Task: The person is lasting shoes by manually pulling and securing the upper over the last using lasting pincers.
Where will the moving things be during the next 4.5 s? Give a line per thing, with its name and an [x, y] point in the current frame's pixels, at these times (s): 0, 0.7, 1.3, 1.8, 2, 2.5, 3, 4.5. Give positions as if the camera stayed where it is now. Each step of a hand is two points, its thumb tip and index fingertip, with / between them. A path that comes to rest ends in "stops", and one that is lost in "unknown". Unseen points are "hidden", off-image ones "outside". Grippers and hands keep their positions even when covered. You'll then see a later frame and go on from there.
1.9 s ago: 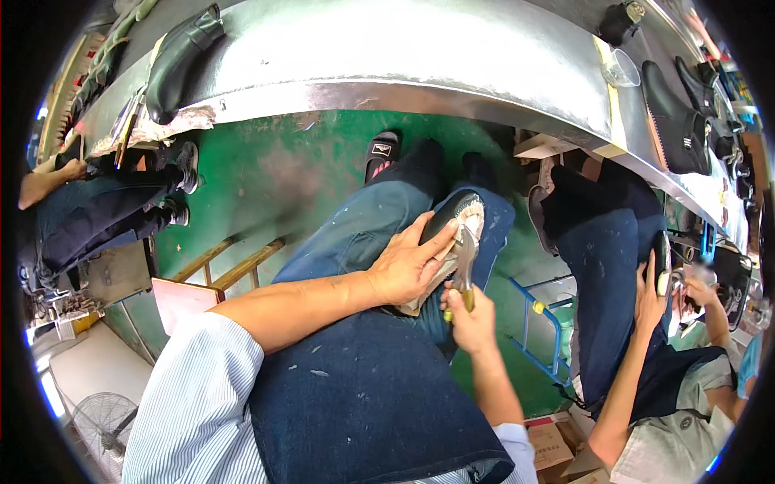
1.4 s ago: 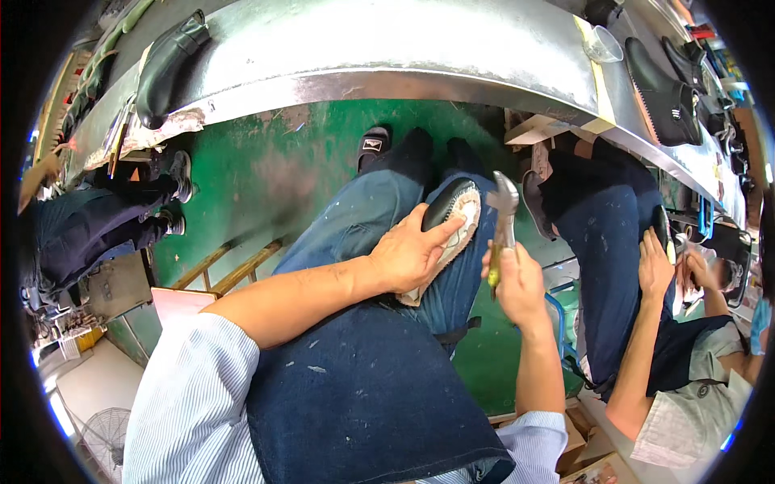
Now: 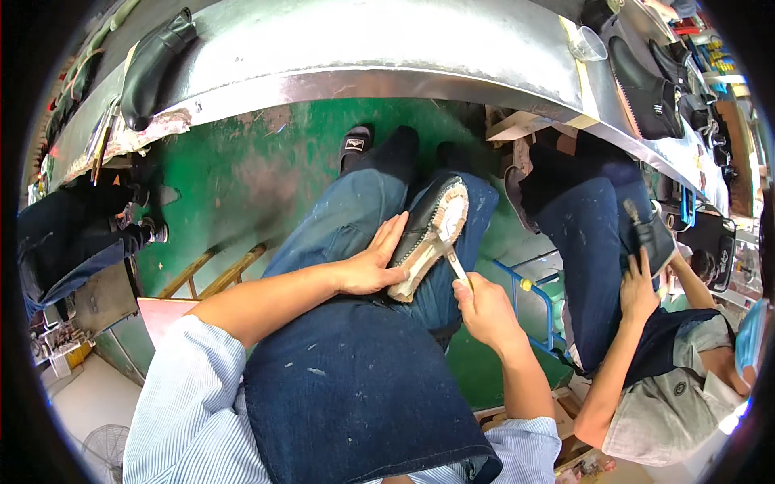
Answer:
black ankle boot on a last: [430, 237] [430, 233] [426, 229] [427, 228] [429, 228] [426, 227] [432, 225] [417, 226]
lasting pincers with yellow handles: [454, 261] [457, 295] [428, 288] [426, 274] [434, 282] [428, 273] [450, 295] [425, 309]
left hand: [407, 278]/[403, 214] [407, 288]/[398, 222] [395, 271]/[393, 243] [390, 267]/[391, 236] [396, 268]/[394, 241] [402, 231]/[401, 212] [423, 246]/[406, 198] [405, 184]/[437, 202]
right hand: [455, 286]/[462, 283] [446, 324]/[451, 320] [437, 326]/[441, 311] [435, 312]/[437, 298] [443, 316]/[448, 301] [435, 304]/[444, 298] [451, 320]/[438, 312] [434, 233]/[439, 197]

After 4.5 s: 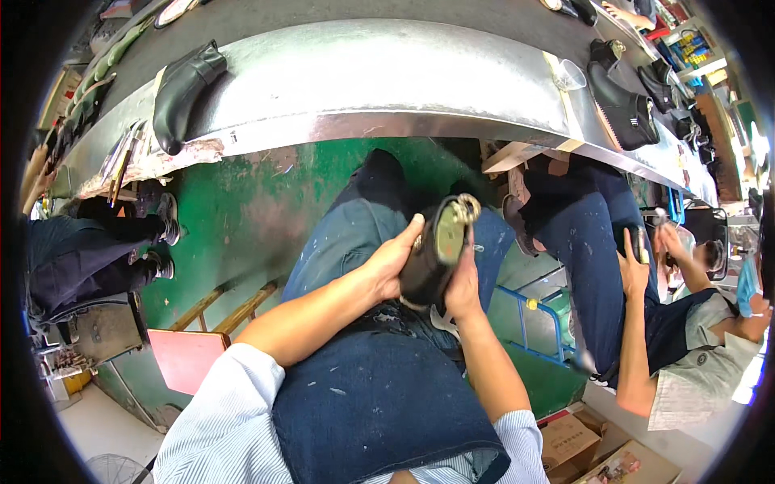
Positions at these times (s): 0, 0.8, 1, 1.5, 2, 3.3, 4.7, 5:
black ankle boot on a last: [435, 252] [428, 231] [425, 225] [384, 258] outside outside stops
black ankle boot on a last: [185, 94] [185, 94] [185, 94] [185, 94] [185, 94] [178, 114] [424, 275] [403, 274]
lasting pincers with yellow handles: [446, 324] [446, 324] [446, 324] [446, 321] [447, 319] [480, 321] [489, 202] [458, 310]
left hand: [420, 216]/[449, 230] [414, 196]/[441, 211] [410, 192]/[440, 212] [384, 260]/[393, 243] outside [161, 181]/[210, 139] [448, 252]/[463, 223] [407, 252]/[422, 211]
right hand: [449, 258]/[451, 225] [407, 272]/[452, 207] [402, 272]/[452, 204] [399, 312]/[423, 259] [447, 333]/[464, 314] [467, 344]/[470, 341] [473, 243]/[478, 233] [455, 342]/[450, 324]

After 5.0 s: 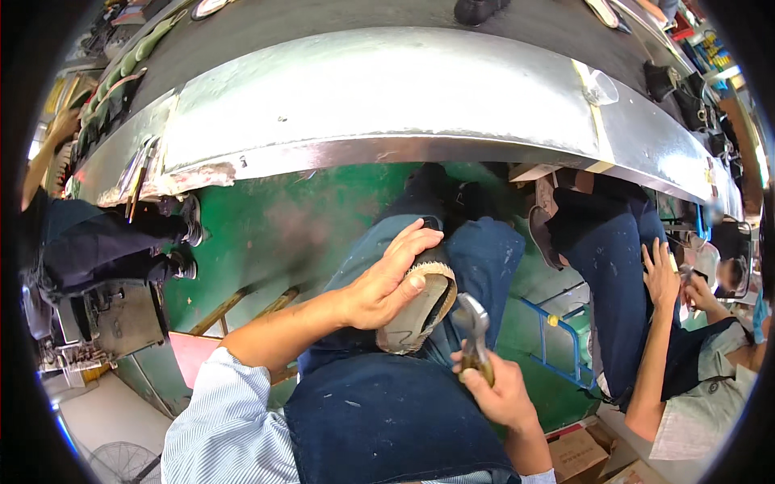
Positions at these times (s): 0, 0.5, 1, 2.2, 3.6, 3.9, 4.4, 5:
black ankle boot on a last: [418, 302] [402, 305] [405, 297] [436, 298] [453, 283] [462, 282] stops
lasting pincers with yellow handles: [473, 335] [450, 307] [451, 304] [480, 281] [457, 312] [471, 326] [488, 306] [480, 287]
left hand: [423, 282]/[439, 238] [408, 277]/[420, 237] [417, 265]/[425, 234] [400, 313]/[437, 274] [418, 256]/[432, 260] [436, 275]/[438, 262] [447, 302]/[463, 272] [441, 317]/[452, 281]
right hand: [468, 368]/[465, 348] [444, 339]/[444, 332] [457, 344]/[460, 331] [454, 316]/[455, 292] [453, 337]/[460, 324] [472, 352]/[474, 339] [491, 327]/[494, 316] [481, 308]/[486, 306]

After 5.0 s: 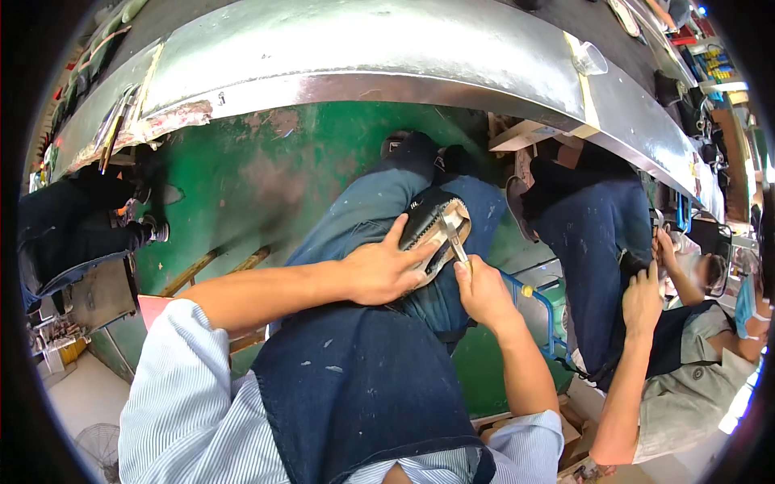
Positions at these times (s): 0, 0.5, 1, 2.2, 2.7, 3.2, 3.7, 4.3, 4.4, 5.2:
black ankle boot on a last: [435, 234] [425, 246] [431, 213] [433, 235] [445, 234] [444, 233] [442, 234] [444, 229] [444, 229] [427, 224]
lasting pincers with yellow handles: [458, 244] [427, 258] [477, 290] [445, 268] [475, 245] [484, 242] [480, 219] [453, 266] [448, 271] [438, 317]
left hand: [415, 274]/[428, 237] [399, 266]/[397, 229] [394, 263]/[404, 201] [427, 224]/[427, 206] [445, 243]/[436, 189] [446, 235]/[460, 203] [446, 239]/[452, 200] [426, 267]/[423, 201] [429, 262]/[427, 199] [426, 186]/[436, 191]
right hand: [458, 266]/[463, 266] [439, 282]/[443, 284] [472, 307]/[459, 307] [439, 294]/[445, 283] [480, 274]/[490, 252] [486, 268]/[471, 270] [483, 234]/[481, 250] [458, 286]/[460, 280] [453, 291]/[455, 291] [445, 292]/[460, 272]

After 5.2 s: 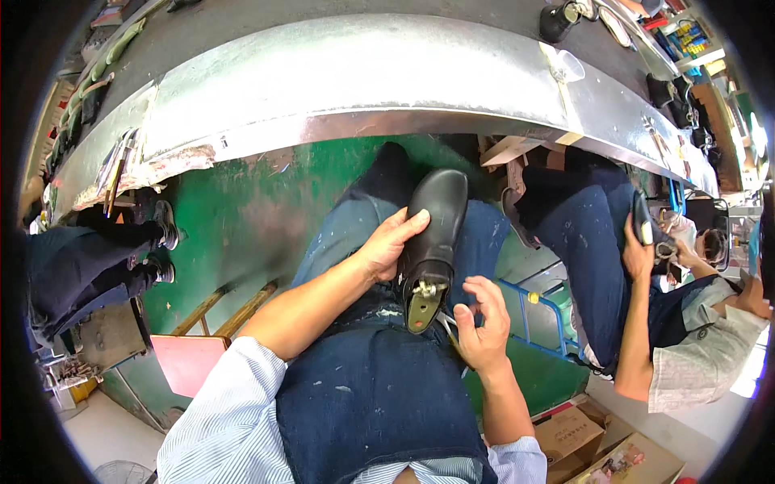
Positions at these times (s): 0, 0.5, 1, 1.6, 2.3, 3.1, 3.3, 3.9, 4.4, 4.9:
black ankle boot on a last: [430, 248] [423, 245] [427, 259] [423, 248] [428, 254] [427, 259] [427, 257] [431, 253] [426, 235] [416, 88]
lasting pincers with yellow handles: [449, 329] [449, 329] [449, 329] [471, 348] [468, 321] [491, 340] [530, 351] [493, 281] [461, 293] [428, 320]
left hand: [426, 212]/[435, 216] [424, 216]/[422, 215] [433, 225]/[421, 228] [430, 218]/[430, 220] [441, 228]/[431, 225] [436, 224]/[429, 229] [435, 223]/[430, 230] [425, 213]/[441, 230] [413, 202]/[439, 218] [398, 47]/[423, 62]
right hand: [453, 309]/[466, 289] [442, 295]/[448, 275] [454, 289]/[461, 279] [465, 362]/[460, 351] [458, 335]/[457, 333] [487, 374]/[488, 356] [488, 346]/[501, 333] [470, 289]/[478, 282] [449, 309]/[460, 296] [434, 328]/[449, 308]

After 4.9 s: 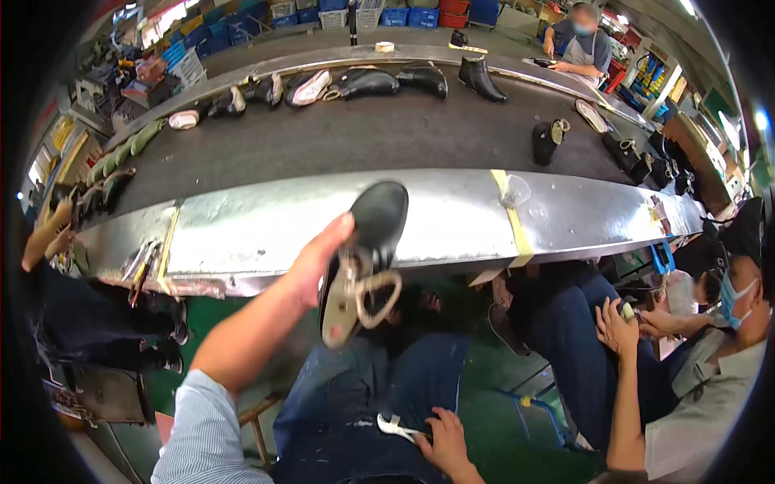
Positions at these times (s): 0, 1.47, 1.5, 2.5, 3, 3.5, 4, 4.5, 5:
black ankle boot on a last: [363, 257] [505, 130] stops
lasting pincers with yellow handles: [402, 431] hidden hidden [403, 416] [420, 422] [435, 381] [426, 365] [426, 405] [413, 394]
black ankle boot with pale insole: [366, 83] [363, 85] [361, 85] [264, 217] [271, 225] [368, 393] [378, 398] [370, 389] hidden
left hand: [353, 217]/[378, 221] [410, 86]/[384, 83] [406, 87]/[381, 85] [245, 264]/[230, 227] [302, 193]/[290, 167] [362, 361]/[369, 315] [403, 391]/[417, 346] [398, 365]/[404, 330] unknown
right hand: [416, 437]/[429, 420] [581, 376]/[576, 367] [572, 378]/[566, 370] [414, 435]/[427, 420] [419, 442]/[432, 426] [402, 416]/[425, 388] [428, 384]/[430, 358] [423, 430]/[420, 417] [417, 422]/[411, 412]

